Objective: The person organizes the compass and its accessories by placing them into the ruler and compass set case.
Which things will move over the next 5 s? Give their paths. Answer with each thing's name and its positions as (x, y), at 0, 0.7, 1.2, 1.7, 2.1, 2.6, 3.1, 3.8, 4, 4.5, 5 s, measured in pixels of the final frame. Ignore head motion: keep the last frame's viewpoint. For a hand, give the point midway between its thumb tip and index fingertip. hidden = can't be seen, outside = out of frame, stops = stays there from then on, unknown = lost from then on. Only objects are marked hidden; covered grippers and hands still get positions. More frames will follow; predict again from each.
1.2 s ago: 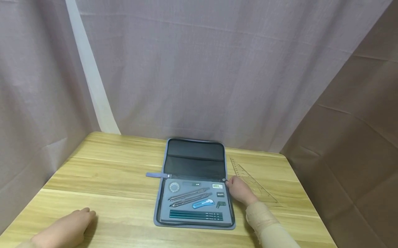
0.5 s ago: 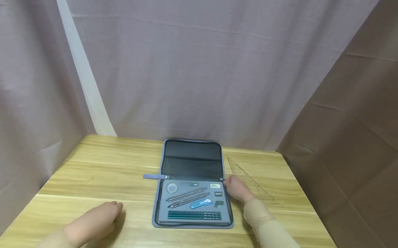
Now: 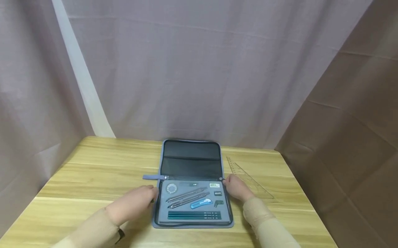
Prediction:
left hand: (160, 200) (172, 199) (178, 196) (184, 190) (190, 183) (192, 182) (191, 182) (191, 183) (190, 184) (190, 185) (175, 175)

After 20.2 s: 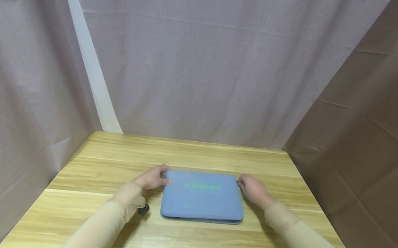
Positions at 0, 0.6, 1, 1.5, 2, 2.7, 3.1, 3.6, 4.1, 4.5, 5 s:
right hand: (245, 183) (247, 188) (248, 193) (249, 200) (249, 206) (250, 224) (247, 230) (239, 232) (228, 231) (219, 229) (213, 228)

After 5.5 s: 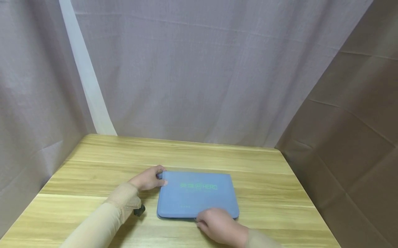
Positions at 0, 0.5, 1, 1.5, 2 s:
left hand: (174, 177) (174, 177) (175, 177) (173, 174) (176, 202)
right hand: (203, 225) (198, 224) (191, 225) (190, 224) (191, 222)

